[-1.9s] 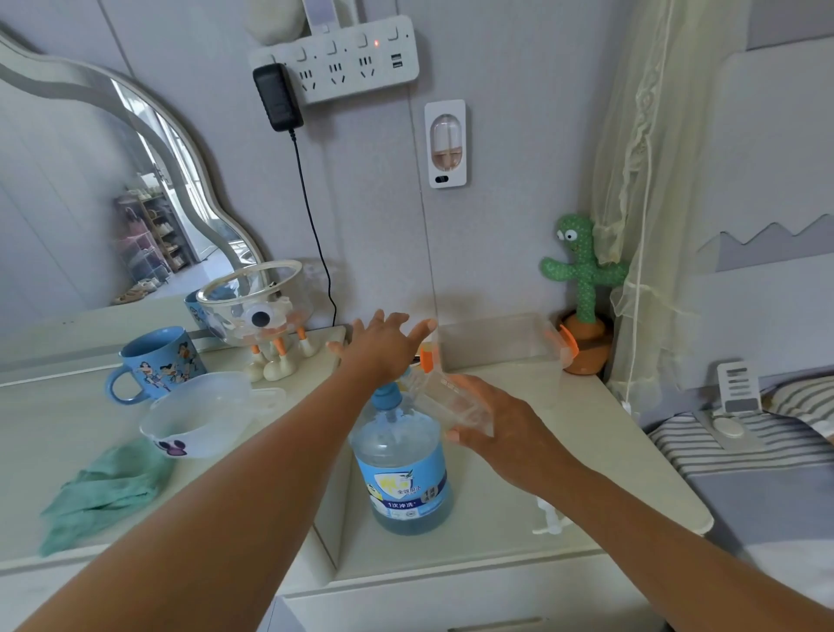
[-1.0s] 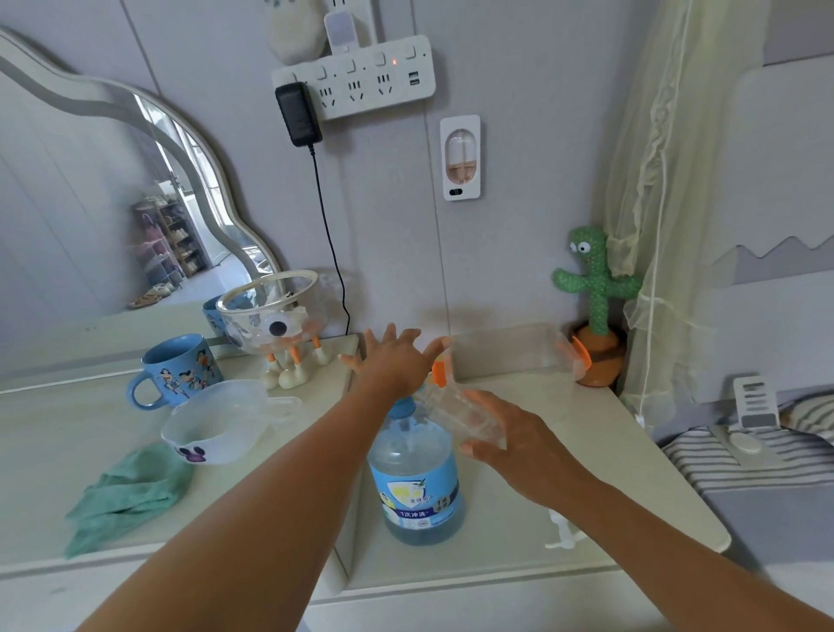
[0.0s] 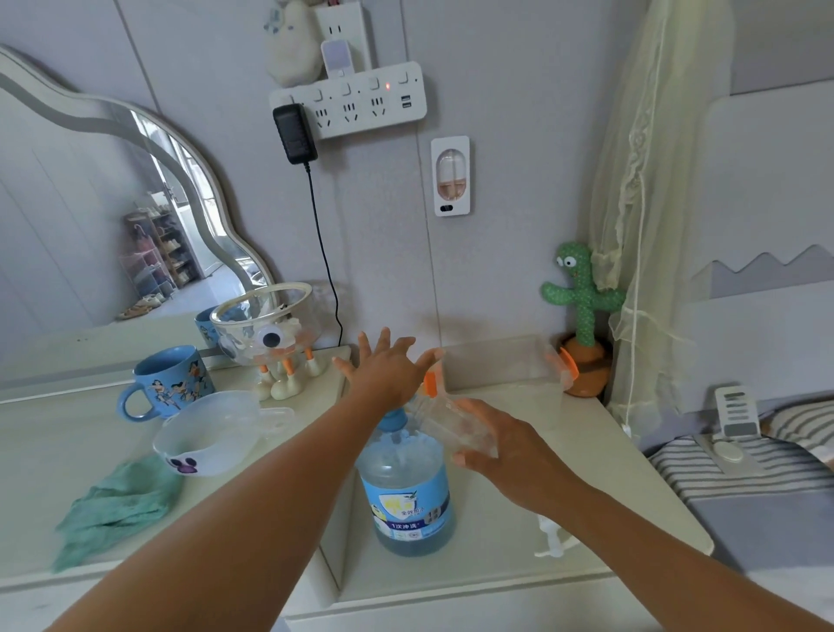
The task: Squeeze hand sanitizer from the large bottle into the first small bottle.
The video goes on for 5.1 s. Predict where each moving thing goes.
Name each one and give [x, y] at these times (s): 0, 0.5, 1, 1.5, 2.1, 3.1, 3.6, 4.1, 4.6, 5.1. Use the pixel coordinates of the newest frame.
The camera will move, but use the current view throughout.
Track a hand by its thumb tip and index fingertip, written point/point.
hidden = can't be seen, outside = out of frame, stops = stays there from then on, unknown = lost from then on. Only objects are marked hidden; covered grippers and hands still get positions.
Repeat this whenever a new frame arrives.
left hand: [440, 349]/[411, 335] [439, 350]/[412, 338] [437, 347]/[407, 337] [438, 352]/[415, 342] [443, 350]/[416, 346] [434, 350]/[412, 354] [440, 348]/[414, 352] [430, 344]/[416, 357] [439, 349]/[409, 385] [436, 345]/[414, 353]

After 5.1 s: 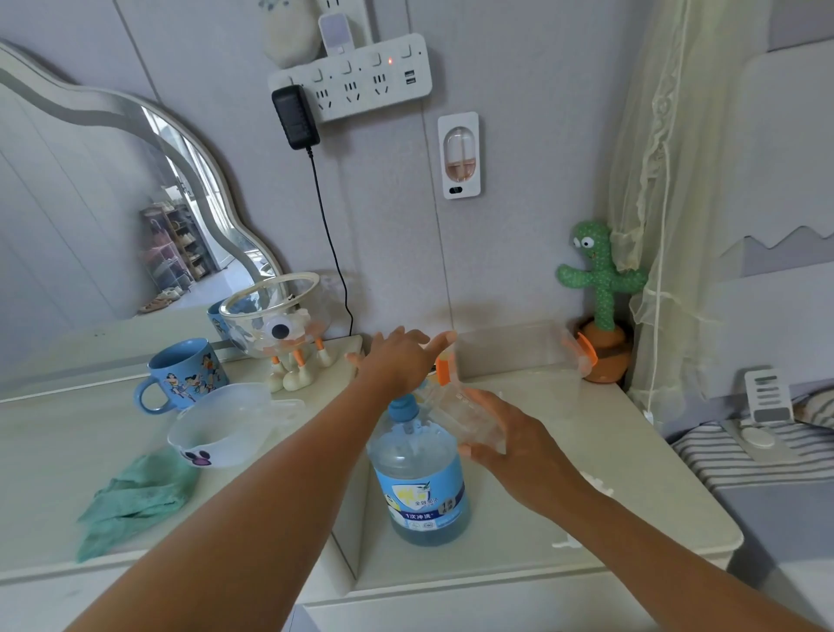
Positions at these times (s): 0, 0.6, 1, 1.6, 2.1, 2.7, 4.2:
left hand: [447, 333]/[425, 342] [444, 332]/[416, 371] [456, 338]/[422, 367] [452, 336]/[418, 370] [452, 335]/[416, 370] [454, 340]/[420, 374] [459, 342]/[421, 376]

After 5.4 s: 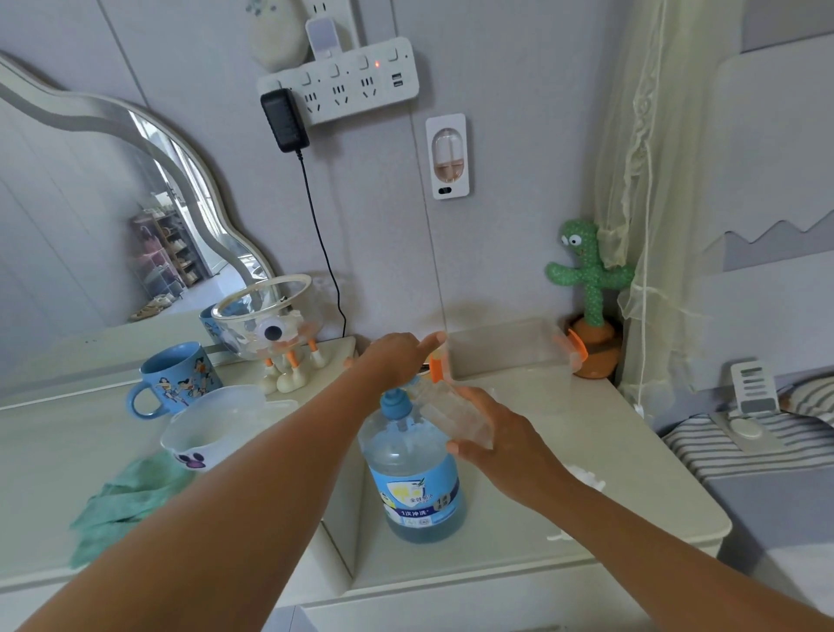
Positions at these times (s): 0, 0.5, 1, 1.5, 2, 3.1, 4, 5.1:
right hand: [449, 437]/[450, 368] [449, 440]/[449, 381] [450, 441]/[450, 381] [444, 440]/[453, 385] [451, 434]/[458, 392] [446, 430]/[455, 388] stops

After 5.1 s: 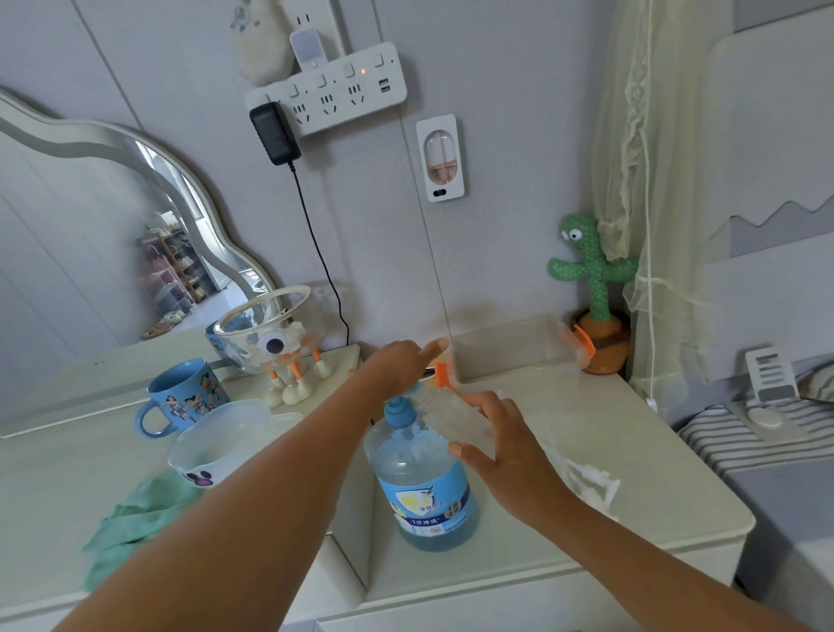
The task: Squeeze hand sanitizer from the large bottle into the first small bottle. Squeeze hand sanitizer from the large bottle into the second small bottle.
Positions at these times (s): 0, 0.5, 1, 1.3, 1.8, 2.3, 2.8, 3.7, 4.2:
small clear plastic bottle: [456, 420] [456, 425] [457, 421] [457, 424] [457, 420] [463, 417] [512, 404] [600, 421] [577, 411]
left hand: [443, 339]/[418, 373] [444, 339]/[419, 374] [443, 341]/[415, 375] [444, 344]/[423, 374] [434, 321]/[417, 360] [424, 302]/[425, 336] [460, 326]/[469, 316] [598, 408]/[561, 409] [571, 395]/[546, 398]
right hand: [450, 436]/[459, 390] [449, 441]/[461, 401] [450, 437]/[459, 394] [449, 439]/[459, 399] [449, 438]/[459, 396] [453, 438]/[460, 394] [499, 425]/[514, 378] [579, 455]/[605, 392] [639, 458]/[630, 444]

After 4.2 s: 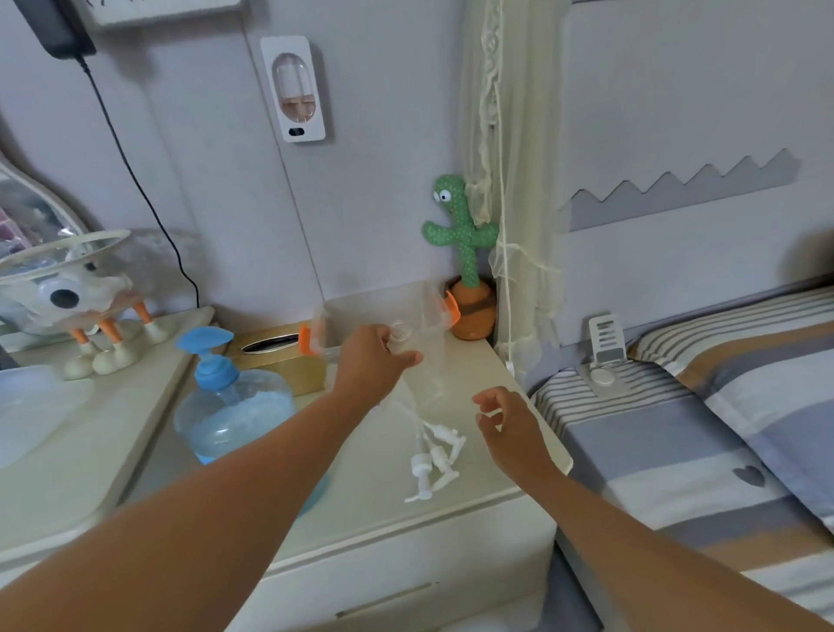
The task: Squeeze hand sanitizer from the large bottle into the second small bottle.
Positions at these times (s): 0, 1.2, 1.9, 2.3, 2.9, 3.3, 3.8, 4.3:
small clear plastic bottle: [420, 369] [436, 372] [443, 368] [443, 369] [443, 369] [443, 369] [443, 369] hidden
small clear bottle with purple print: [370, 388] [370, 388] [370, 388] [370, 388] [370, 388] [381, 392] [392, 384] [391, 402]
left hand: [419, 354]/[390, 357] [440, 360]/[422, 341] [445, 360]/[427, 339] [416, 368]/[402, 343] [366, 377]/[371, 351] [376, 383]/[383, 357] [392, 371]/[383, 345] [393, 381]/[371, 363]
right hand: [482, 414]/[476, 402] [478, 407]/[476, 401] [478, 407]/[476, 402] [478, 409]/[476, 404] [478, 409]/[476, 406] [478, 408]/[475, 406] [481, 410]/[477, 404] [384, 430]/[414, 371]

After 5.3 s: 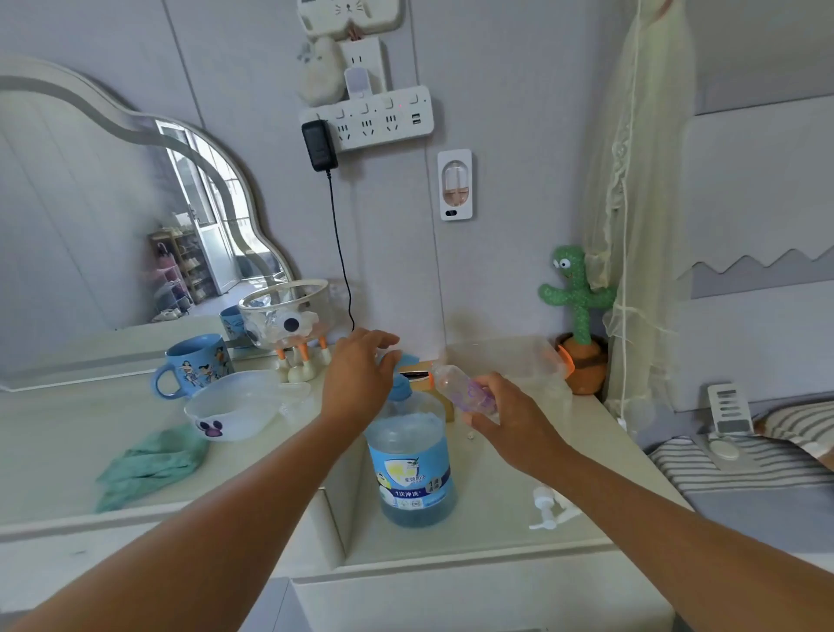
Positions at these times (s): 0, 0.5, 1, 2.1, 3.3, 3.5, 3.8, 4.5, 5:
small clear bottle with purple print: [467, 391] [450, 374] [453, 368] [456, 362] [458, 364] [460, 372] [457, 365] [457, 375] [457, 367]
left hand: [392, 347]/[394, 338] [397, 349]/[395, 346] [404, 311]/[389, 331] [422, 315]/[398, 353] [403, 329]/[397, 323] [428, 332]/[406, 354] [424, 324]/[401, 341] [426, 342]/[421, 338] [429, 327]/[407, 316]
right hand: [465, 408]/[469, 389] [457, 392]/[458, 366] [452, 388]/[455, 361] [449, 385]/[453, 356] [447, 389]/[446, 360] [447, 395]/[447, 368] [446, 388]/[446, 362] [447, 398]/[445, 369] [446, 390]/[445, 365]

